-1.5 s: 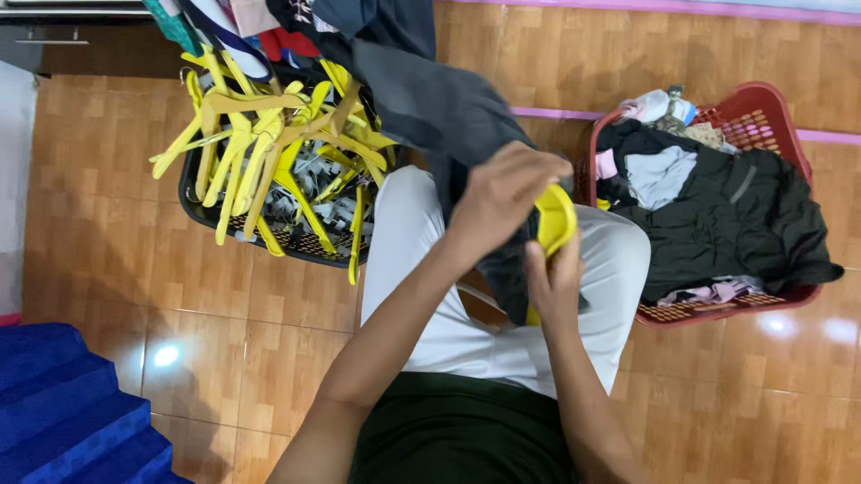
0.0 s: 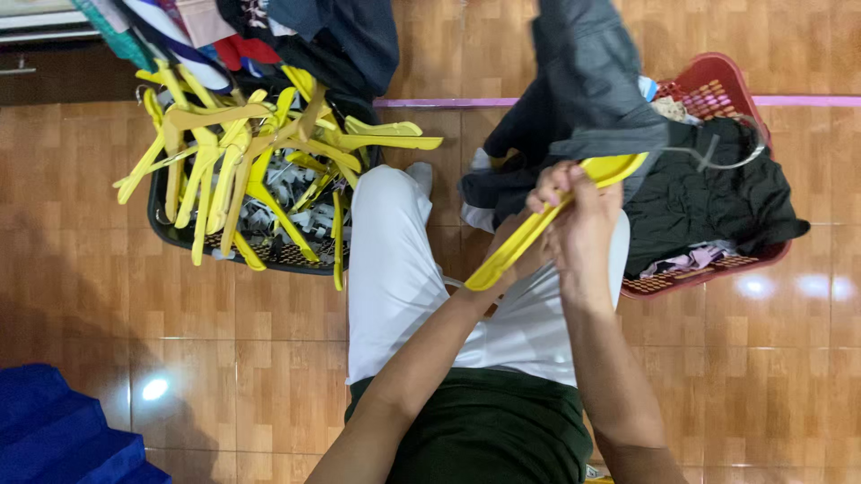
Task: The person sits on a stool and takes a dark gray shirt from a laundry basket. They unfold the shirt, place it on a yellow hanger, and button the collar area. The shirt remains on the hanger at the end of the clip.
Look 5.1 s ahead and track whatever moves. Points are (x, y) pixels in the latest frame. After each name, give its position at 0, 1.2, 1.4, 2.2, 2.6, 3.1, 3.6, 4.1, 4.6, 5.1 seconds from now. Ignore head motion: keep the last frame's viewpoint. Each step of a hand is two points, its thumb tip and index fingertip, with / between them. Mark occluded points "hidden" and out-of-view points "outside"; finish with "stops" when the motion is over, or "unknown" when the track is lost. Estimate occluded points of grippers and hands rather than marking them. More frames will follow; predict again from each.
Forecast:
dark gray shirt: (579, 108) (482, 221) (486, 237) (497, 224) (484, 258) (471, 252) (458, 249) stops
yellow hanger: (608, 169) (497, 215) (496, 230) (505, 215) (491, 216) (477, 179) (449, 177) stops
left hand: (565, 236)/(561, 213) (443, 227)/(446, 195) (457, 228)/(441, 173) (483, 235)/(465, 222) (467, 240)/(446, 212) (438, 207)/(425, 189) (442, 251)/(439, 238) (458, 259)/(452, 247) (475, 268)/(469, 261) (473, 274)/(471, 266)
right hand: (575, 170)/(581, 168) (486, 235)/(492, 222) (488, 252)/(493, 235) (530, 244)/(536, 214) (535, 259)/(539, 229) (543, 233)/(538, 201) (495, 259)/(507, 263) (495, 271)/(502, 277) (495, 270)/(498, 270) (495, 259)/(500, 260)

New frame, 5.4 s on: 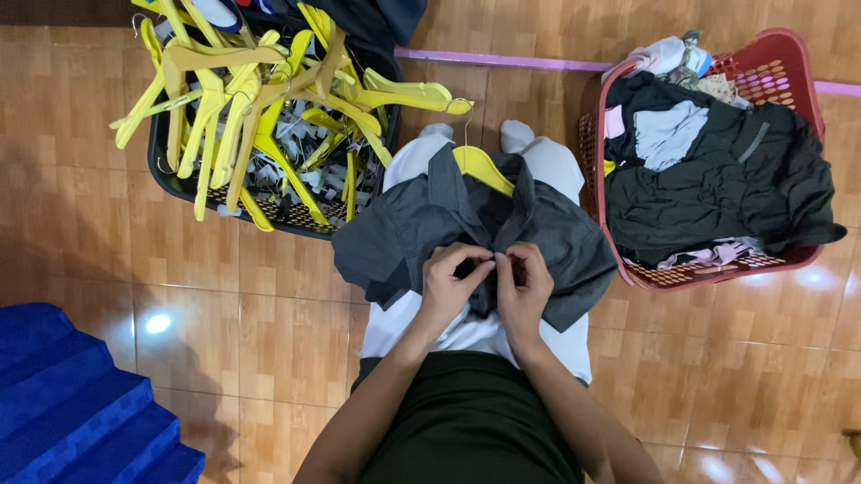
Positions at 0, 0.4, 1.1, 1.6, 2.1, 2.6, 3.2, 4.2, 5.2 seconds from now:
left hand: (491, 263)/(487, 254) (485, 251)/(485, 242) (488, 252)/(484, 246) (488, 247)/(482, 242) (483, 247)/(476, 243) (484, 248)/(478, 245) (482, 247)/(480, 240) (480, 244)/(478, 240) (475, 224)/(462, 213)
right hand: (501, 253)/(507, 255) (498, 251)/(498, 250) (505, 244)/(506, 241) (499, 249)/(500, 245) (497, 248)/(499, 245) (493, 245)/(496, 245) (493, 251)/(492, 245) (493, 248)/(497, 246) (507, 242)/(512, 242)

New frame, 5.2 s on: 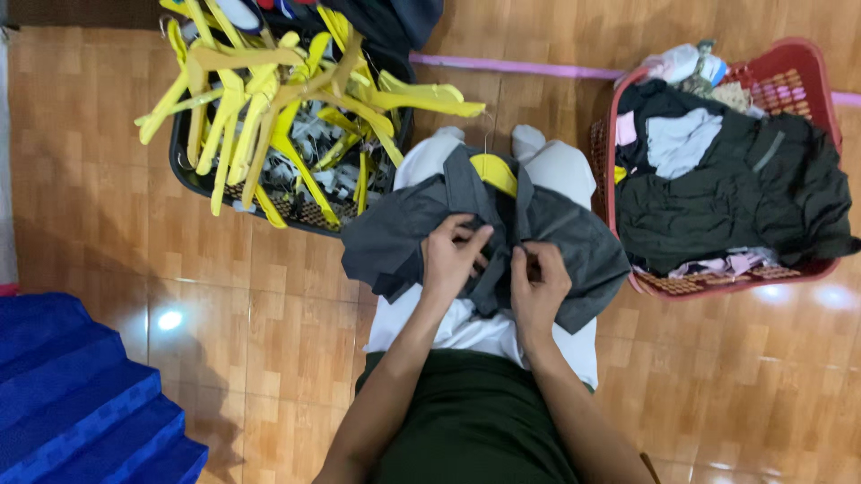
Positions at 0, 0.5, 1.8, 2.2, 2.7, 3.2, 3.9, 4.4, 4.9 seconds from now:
dark gray shirt: (487, 242) (484, 243) (560, 263) (557, 259) (558, 259) (553, 255) (569, 255) stops
left hand: (486, 229)/(474, 218) (482, 219)/(469, 218) (553, 274)/(550, 270) (551, 274)/(551, 271) (554, 269)/(554, 270) (549, 270)/(549, 273) (580, 274)/(593, 267) (597, 276)/(606, 268) (596, 277)/(606, 272)
right hand: (518, 247)/(522, 247) (507, 252)/(513, 255) (580, 284)/(586, 281) (581, 281)/(587, 277) (577, 281)/(582, 276) (573, 280)/(575, 274) (586, 277)/(595, 278) (605, 282)/(613, 281) (607, 284)/(613, 286)

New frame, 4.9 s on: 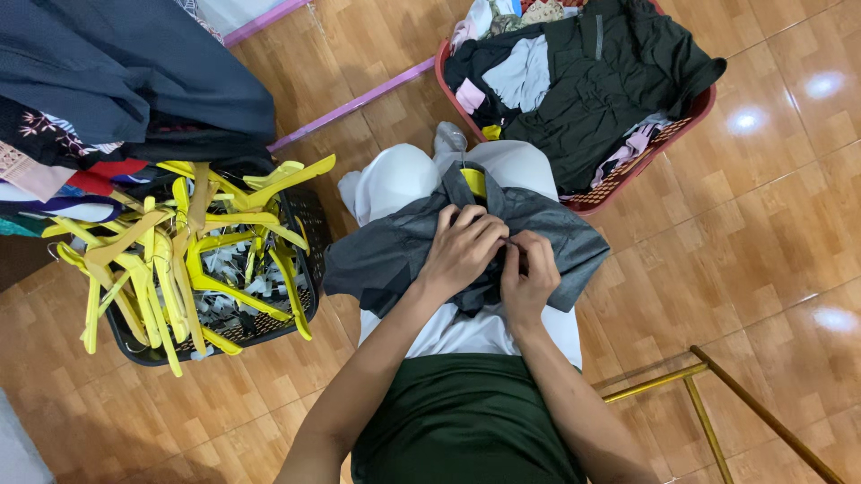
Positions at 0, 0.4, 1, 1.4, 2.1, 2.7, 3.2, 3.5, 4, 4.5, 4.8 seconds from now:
dark gray shirt: (467, 239) (466, 242) (466, 239) (465, 242) (462, 241) (433, 262) (431, 271) (423, 259) (403, 223) (405, 182) (414, 184)
yellow hanger: (474, 181) (474, 181) (474, 181) (474, 181) (474, 181) (450, 211) (436, 229) (426, 184) (435, 194) (422, 178) (412, 176)
left hand: (500, 242)/(504, 233) (495, 240)/(496, 232) (490, 236)/(491, 231) (486, 236)/(486, 229) (480, 246)/(490, 235) (458, 221)/(445, 219) (441, 235)/(427, 210) (413, 213)/(407, 175) (410, 207)/(415, 181) (386, 173)/(389, 146) (377, 198)/(390, 184)
right hand: (513, 242)/(516, 241) (509, 240)/(509, 235) (501, 246)/(500, 233) (498, 248)/(498, 238) (498, 246)/(501, 238) (466, 269)/(469, 262) (465, 266)/(464, 260) (468, 260)/(465, 250) (496, 221)/(541, 182) (472, 227)/(478, 214) (457, 236)/(472, 231)

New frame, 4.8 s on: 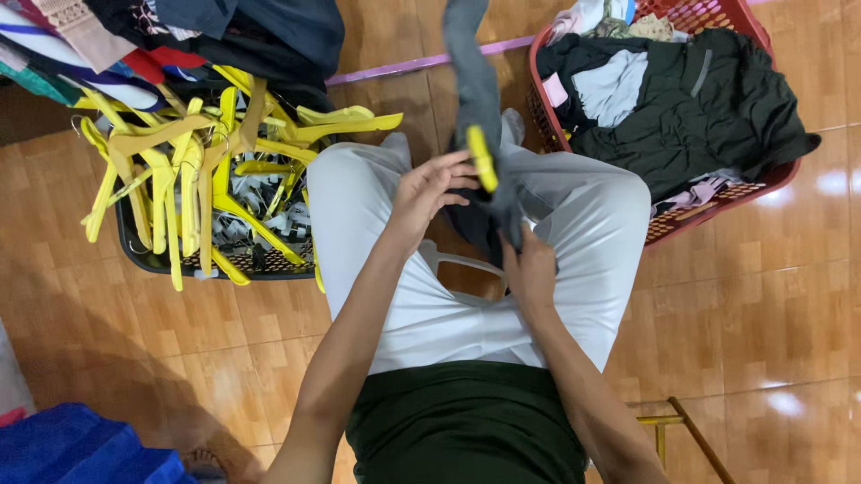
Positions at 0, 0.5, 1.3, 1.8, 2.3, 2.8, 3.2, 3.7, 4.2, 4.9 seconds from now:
dark gray shirt: (480, 168) (447, 159) (486, 168) (481, 172) (470, 165) (476, 175) (460, 173) (490, 149) (482, 142) (464, 140)
yellow hanger: (482, 159) (450, 176) (506, 235) (501, 209) (493, 185) (522, 183) (498, 204) (565, 152) (537, 137) (501, 144)
left hand: (445, 171)/(461, 161) (440, 169)/(448, 165) (516, 259)/(497, 234) (505, 208)/(510, 201) (495, 189)/(500, 178) (449, 133)/(450, 134) (466, 89)/(448, 108) (477, 76)/(477, 80) (533, 142)/(540, 152) (508, 149)/(514, 152)
right hand: (501, 233)/(517, 233) (463, 266)/(488, 262) (514, 160)/(532, 174) (508, 211)/(517, 202) (493, 214)/(503, 180) (525, 187)/(535, 185) (502, 217)/(512, 213) (572, 154)/(577, 161) (534, 147)/(545, 150) (507, 156)/(522, 110)

